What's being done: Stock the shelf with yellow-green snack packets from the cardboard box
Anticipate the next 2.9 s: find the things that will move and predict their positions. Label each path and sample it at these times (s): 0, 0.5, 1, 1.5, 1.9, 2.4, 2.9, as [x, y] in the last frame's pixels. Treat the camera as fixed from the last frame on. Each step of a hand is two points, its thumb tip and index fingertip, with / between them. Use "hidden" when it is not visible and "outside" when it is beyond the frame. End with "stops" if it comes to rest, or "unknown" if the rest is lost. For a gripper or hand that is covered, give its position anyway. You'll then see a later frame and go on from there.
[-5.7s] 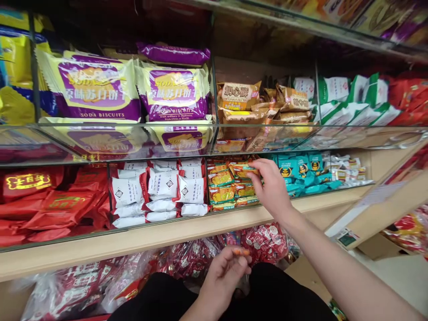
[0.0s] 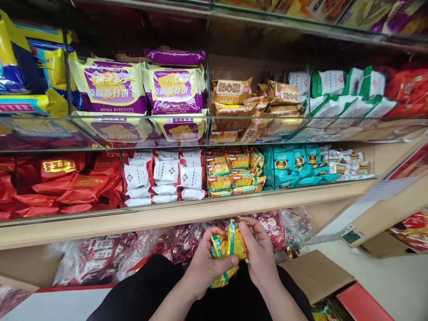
yellow-green snack packet: [238, 241] [235, 265] [235, 258] [240, 263] [234, 235] [238, 233] [239, 235]
yellow-green snack packet: [223, 259] [212, 262] [214, 262] [218, 269] [220, 260] [223, 262] [224, 265]
yellow-green snack packet: [218, 275] [201, 274] hidden hidden hidden hidden hidden
left hand: [239, 260]/[224, 239] [225, 246]/[225, 246] [224, 239]/[224, 246] [229, 244]/[226, 250] [218, 233]/[217, 238] [220, 233]/[220, 240] [221, 237]/[220, 243]
right hand: [243, 223]/[243, 221] [228, 242]/[228, 240] [231, 239]/[232, 234] [232, 244]/[232, 237] [247, 227]/[245, 226] [258, 226]/[253, 229] [255, 224]/[252, 231]

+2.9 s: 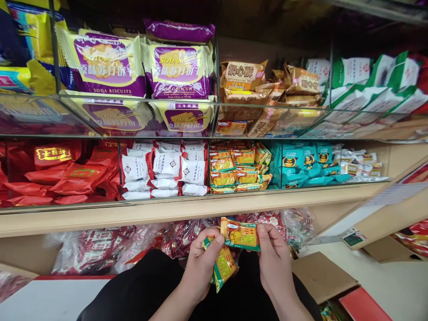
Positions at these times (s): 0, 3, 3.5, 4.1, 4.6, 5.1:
yellow-green snack packet: [224, 266] hidden hidden [232, 264] [213, 240] [227, 233]
left hand: [222, 236]/[221, 242] [260, 305]/[266, 292] [266, 309]/[266, 294] [243, 265]/[248, 258] [198, 218]/[207, 208] [213, 218]/[222, 217]

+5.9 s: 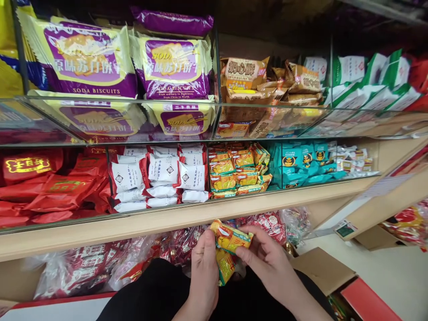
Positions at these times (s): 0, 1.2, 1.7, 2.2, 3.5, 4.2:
yellow-green snack packet: [225, 266] [242, 283] [238, 279] [234, 275] [242, 249] [249, 257]
left hand: [211, 229]/[221, 225] [252, 276]/[263, 274] [260, 296]/[276, 290] [238, 260]/[239, 239] [224, 238]/[227, 250] [228, 243]/[233, 250]

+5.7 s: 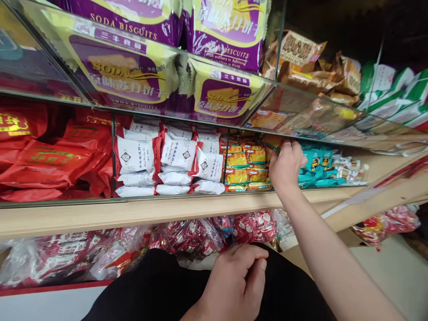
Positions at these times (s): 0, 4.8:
right hand: [277, 150]/[281, 140] outside

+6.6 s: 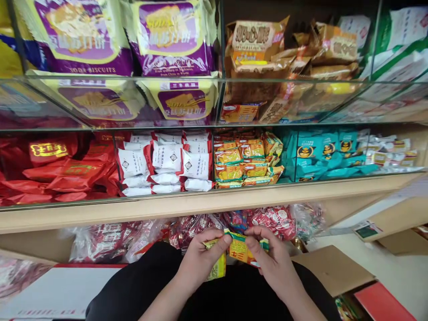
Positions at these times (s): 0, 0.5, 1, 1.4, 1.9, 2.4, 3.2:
yellow-green snack packet: [246, 249] [252, 254] [255, 252] [247, 247] [248, 258] [257, 251] [249, 249]
bunch of yellow-green snack packets: [216, 261] [220, 263] [224, 274] [243, 289] [230, 295] [244, 311] [225, 285]
left hand: [231, 238]/[231, 242] [241, 253]/[240, 271] [234, 244]/[232, 258] [243, 247]/[249, 257] [253, 273]/[251, 282] [262, 286]/[261, 278] [243, 259]/[253, 264]
right hand: [249, 235]/[247, 237] [269, 227]/[272, 245] [275, 220]/[275, 240] [268, 228]/[262, 243] [242, 265]/[232, 246] [267, 227]/[265, 233] [267, 229]/[258, 234]

